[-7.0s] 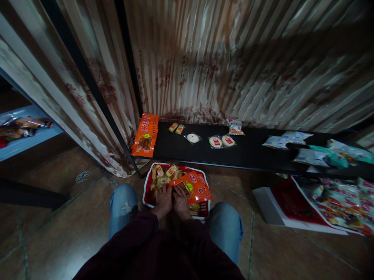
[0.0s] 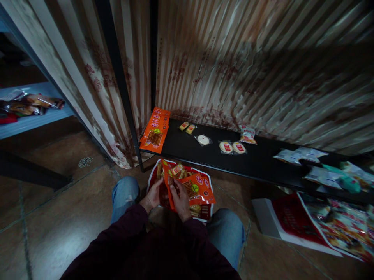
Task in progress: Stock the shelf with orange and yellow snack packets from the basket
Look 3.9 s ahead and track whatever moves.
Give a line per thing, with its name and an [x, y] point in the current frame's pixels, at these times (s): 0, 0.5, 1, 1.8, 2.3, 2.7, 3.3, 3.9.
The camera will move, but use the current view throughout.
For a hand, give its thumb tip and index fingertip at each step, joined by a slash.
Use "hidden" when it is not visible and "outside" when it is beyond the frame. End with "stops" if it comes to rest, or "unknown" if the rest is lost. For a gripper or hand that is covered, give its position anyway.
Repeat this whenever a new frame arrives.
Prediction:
orange snack packet: [168, 185] [172, 187] [176, 184] [173, 181] [170, 173] [168, 169] [163, 159] [159, 151]
left hand: [165, 179]/[170, 180] [174, 190]/[171, 183] [173, 190]/[169, 181] [167, 181]/[165, 178] [163, 173]/[162, 172] [161, 169]/[161, 169] [156, 162]/[154, 157] [152, 154]/[149, 150]
right hand: [172, 186]/[173, 180] [171, 188]/[172, 180] [180, 185]/[175, 184] [178, 183]/[175, 183] [173, 179]/[173, 176] [173, 174]/[171, 172] [169, 164]/[167, 163] [166, 155]/[164, 154]

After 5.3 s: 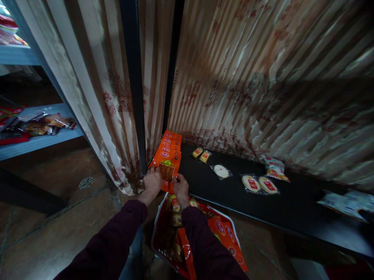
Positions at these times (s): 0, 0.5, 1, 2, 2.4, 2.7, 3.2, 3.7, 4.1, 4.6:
orange snack packet: [166, 171] [165, 169] [166, 167] [166, 166] [166, 164] [167, 164] stops
left hand: [159, 174]/[158, 169] [164, 174]/[160, 165] [168, 172]/[164, 163] [168, 171]/[164, 160] [169, 169]/[165, 159] [169, 168]/[165, 158] [169, 168]/[166, 157] [169, 167]/[166, 156] [169, 166]/[166, 156] [167, 165]/[165, 157]
right hand: [174, 177]/[173, 175] [173, 174]/[172, 174] [173, 173]/[174, 171] [176, 164]/[179, 158] [177, 163]/[179, 157] [177, 161]/[179, 156] [176, 158]/[179, 153] [176, 158]/[180, 153] [175, 160]/[182, 154] [172, 163]/[176, 158]

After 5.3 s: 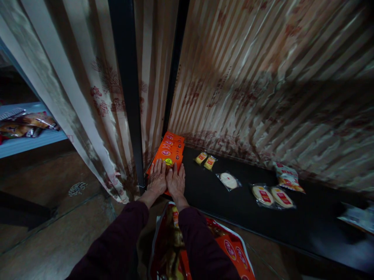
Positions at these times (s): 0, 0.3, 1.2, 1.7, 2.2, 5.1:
orange snack packet: [228, 254] [228, 254] [228, 254] [228, 254] [228, 254] [203, 265]
left hand: [166, 173]/[165, 162] [166, 173]/[164, 162] [169, 177]/[168, 168] [173, 202]/[178, 193] [181, 235]/[186, 220] outside/[192, 274]
right hand: [171, 170]/[176, 164] [171, 172]/[175, 165] [171, 191]/[174, 181] [180, 207]/[176, 195] [189, 233]/[182, 219] unknown

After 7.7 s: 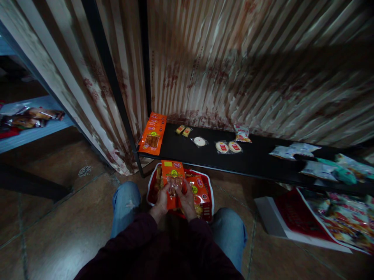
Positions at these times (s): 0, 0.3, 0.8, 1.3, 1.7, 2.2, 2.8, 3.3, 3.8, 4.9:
orange snack packet: [173, 184] [174, 187] [174, 187] [172, 187] [172, 185] [174, 183] [177, 182] [177, 182] [176, 182] [164, 165]
left hand: [172, 183]/[176, 182] [172, 185]/[176, 183] [171, 183]/[179, 183] [169, 181]/[178, 181] [171, 182]/[177, 180] [174, 185]/[175, 181] [178, 189]/[174, 175] [175, 189]/[173, 177] [172, 185]/[166, 174] unknown
right hand: [177, 187]/[182, 179] [183, 185]/[184, 179] [186, 186]/[184, 182] [184, 188]/[180, 181] [179, 184]/[179, 179] [173, 186]/[175, 178] [179, 185]/[174, 183] [182, 184]/[177, 183] [183, 182]/[179, 182] [167, 171]/[167, 168]

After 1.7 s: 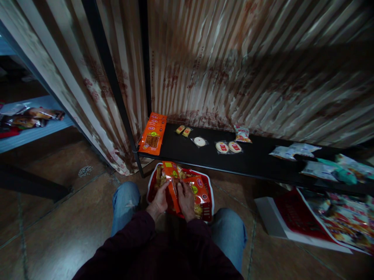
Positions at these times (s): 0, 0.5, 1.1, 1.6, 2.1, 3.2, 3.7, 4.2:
orange snack packet: [172, 185] [174, 184] [177, 182] [177, 182] [176, 182] [164, 165] [158, 156] [155, 149]
left hand: [171, 182]/[177, 180] [174, 186]/[175, 181] [178, 189]/[174, 175] [175, 189]/[173, 177] [172, 186]/[166, 174] unknown
right hand: [179, 184]/[179, 180] [173, 186]/[175, 178] [179, 185]/[174, 183] [182, 184]/[177, 183] [183, 182]/[179, 182] [167, 171]/[167, 168] [162, 161]/[161, 160] [159, 155]/[159, 153]

